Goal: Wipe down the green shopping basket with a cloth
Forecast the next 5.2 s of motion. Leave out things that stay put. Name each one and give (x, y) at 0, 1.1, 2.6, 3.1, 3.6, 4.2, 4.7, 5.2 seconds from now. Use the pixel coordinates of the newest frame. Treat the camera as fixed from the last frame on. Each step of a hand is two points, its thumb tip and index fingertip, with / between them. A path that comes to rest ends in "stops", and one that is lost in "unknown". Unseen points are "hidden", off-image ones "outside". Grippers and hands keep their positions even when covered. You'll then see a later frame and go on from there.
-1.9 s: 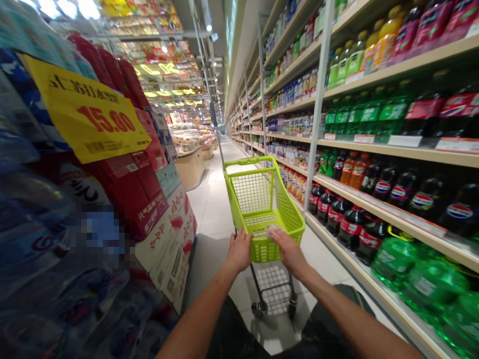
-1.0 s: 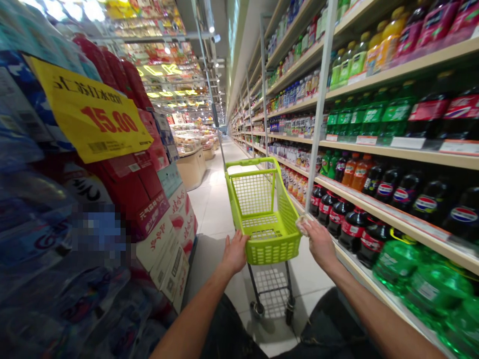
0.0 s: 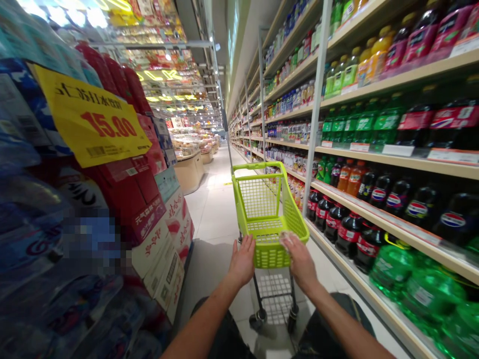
green shopping basket cart: (268, 221) (269, 225) (278, 217) (280, 217) (278, 218) (265, 218) (263, 221) (267, 217)
small white cloth: (286, 239) (283, 240) (263, 211) (251, 202) (243, 201) (237, 205) (234, 207) (248, 216)
left hand: (248, 262)/(254, 240) (282, 246)/(284, 236) (266, 214)/(268, 214) (253, 205)/(255, 204) (247, 209)/(249, 206) (240, 209)/(242, 205) (231, 212)/(236, 206) (243, 206)/(250, 201)
right hand: (296, 252)/(284, 240) (294, 233)/(291, 226) (305, 251)/(300, 248) (309, 235)/(308, 233) (306, 230)/(307, 231) (296, 226)/(297, 227) (296, 224)/(295, 225) (247, 218)/(246, 202)

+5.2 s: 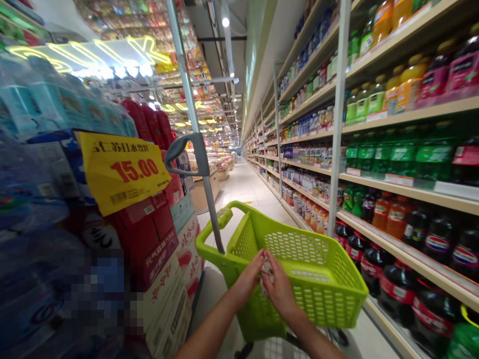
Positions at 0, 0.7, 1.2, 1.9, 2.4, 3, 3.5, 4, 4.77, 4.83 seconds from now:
green shopping basket cart: (288, 274) (295, 274) (292, 266) (288, 263) (288, 265) (288, 263) stops
small white cloth: (266, 269) (292, 270) (308, 267) (323, 265) (295, 263) (310, 270) (304, 268) (265, 259) (283, 259) (272, 256)
left hand: (260, 258)/(267, 248) (234, 256)/(232, 238) (240, 254)/(236, 238) (240, 254)/(234, 238) (241, 254)/(235, 238) (242, 252)/(236, 237) (241, 251)/(236, 236) (240, 253)/(236, 237) (233, 257)/(235, 239) (233, 257)/(235, 239)
right hand: (264, 271)/(262, 250) (300, 275)/(288, 261) (309, 273)/(298, 266) (326, 276)/(311, 261) (294, 268)/(290, 256) (320, 274)/(308, 258) (319, 271)/(307, 259) (277, 267)/(263, 254) (290, 266)/(276, 251) (281, 265)/(268, 250)

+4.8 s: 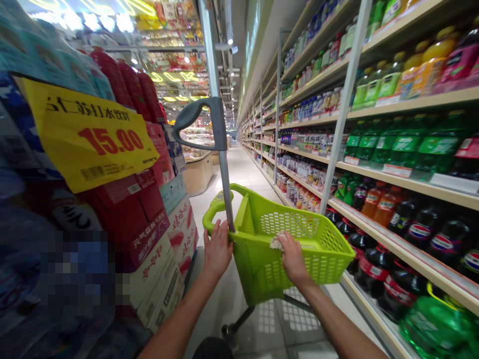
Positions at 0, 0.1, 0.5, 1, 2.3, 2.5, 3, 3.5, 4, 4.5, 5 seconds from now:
small white cloth: (276, 243) (266, 240) (322, 250) (341, 251) (255, 243) (245, 254) (215, 194) (222, 225) (222, 219) (222, 198) (280, 241)
left hand: (226, 241)/(229, 223) (227, 241)/(229, 223) (227, 241)/(229, 222) (230, 241)/(230, 223) (259, 242)/(263, 240) (242, 237)/(257, 245) (220, 245)/(223, 226) (221, 248)/(223, 226) (221, 251)/(222, 225) (221, 251)/(223, 226) (227, 247)/(227, 224)
right hand: (283, 250)/(270, 236) (274, 249)/(262, 235) (323, 258)/(312, 242) (341, 260)/(326, 245) (260, 253)/(255, 238) (251, 261)/(244, 243) (229, 203)/(208, 202) (234, 221)/(214, 221) (236, 227)/(216, 224) (238, 216)/(221, 209) (281, 253)/(269, 237)

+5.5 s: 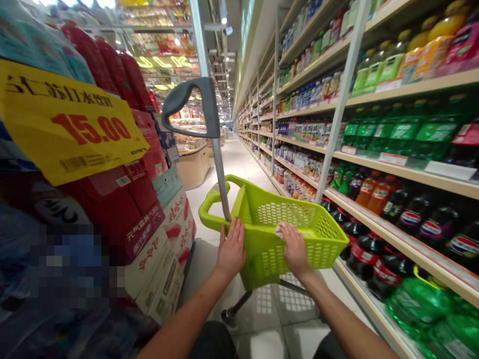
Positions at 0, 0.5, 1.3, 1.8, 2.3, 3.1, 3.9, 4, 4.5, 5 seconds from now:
green shopping basket cart: (274, 234) (276, 233) (274, 236) (273, 236) (273, 240) (271, 244) (276, 239) stops
small white cloth: (281, 230) (320, 239) (327, 236) (314, 234) (219, 178) (214, 167) (227, 243) (231, 250) (256, 258) (274, 255)
left hand: (242, 247)/(244, 224) (245, 244)/(246, 223) (242, 247)/(244, 225) (244, 248)/(245, 226) (216, 241)/(215, 220) (217, 243)/(217, 220) (216, 246)/(217, 222) (217, 246)/(217, 222) (244, 254)/(246, 230) (254, 252)/(258, 232)
right hand: (288, 246)/(276, 231) (325, 251)/(316, 237) (324, 245)/(315, 229) (313, 247)/(303, 230) (227, 200)/(215, 188) (224, 183)/(208, 173) (240, 257)/(227, 252) (241, 263)/(228, 258) (264, 264)/(251, 258) (281, 263)/(269, 254)

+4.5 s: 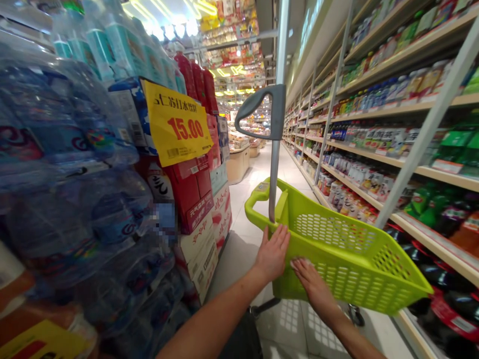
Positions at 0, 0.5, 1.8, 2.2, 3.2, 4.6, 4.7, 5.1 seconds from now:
green shopping basket cart: (326, 250) (322, 248) (322, 245) (319, 244) (317, 245) (319, 250) (318, 250) (320, 245)
small white cloth: (296, 263) (316, 267) (360, 272) (395, 276) (411, 301) (274, 233) (267, 223) (262, 173)
left hand: (285, 255)/(289, 232) (294, 257)/(301, 237) (345, 279)/(353, 262) (354, 286)/(363, 269) (354, 289)/(365, 271) (257, 240)/(261, 220) (254, 238)/(258, 218) (252, 220)/(256, 201)
right hand: (303, 272)/(290, 261) (324, 278)/(311, 264) (377, 296)/(361, 276) (408, 307)/(389, 283) (427, 322)/(407, 291) (287, 250)/(274, 237) (278, 246)/(267, 234) (270, 202)/(259, 190)

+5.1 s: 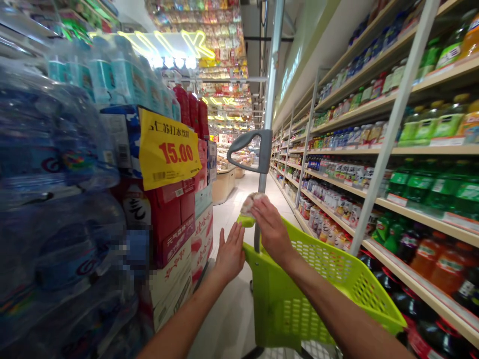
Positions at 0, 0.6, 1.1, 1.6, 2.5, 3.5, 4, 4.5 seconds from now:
small white cloth: (251, 203) (256, 228) (276, 258) (293, 269) (333, 286) (370, 317) (364, 305) (326, 300)
left hand: (239, 252)/(244, 230) (241, 260)/(246, 238) (255, 273)/(262, 251) (278, 284)/(281, 263) (300, 301)/(303, 277) (305, 319)/(313, 296) (309, 326)/(320, 304) (294, 318)/(302, 295)
right hand: (259, 234)/(248, 221) (263, 235)/(248, 227) (293, 278)/(278, 261) (308, 296)/(292, 275) (357, 315)/(338, 289) (386, 354)/(371, 323) (379, 353)/(364, 319) (338, 333)/(323, 304)

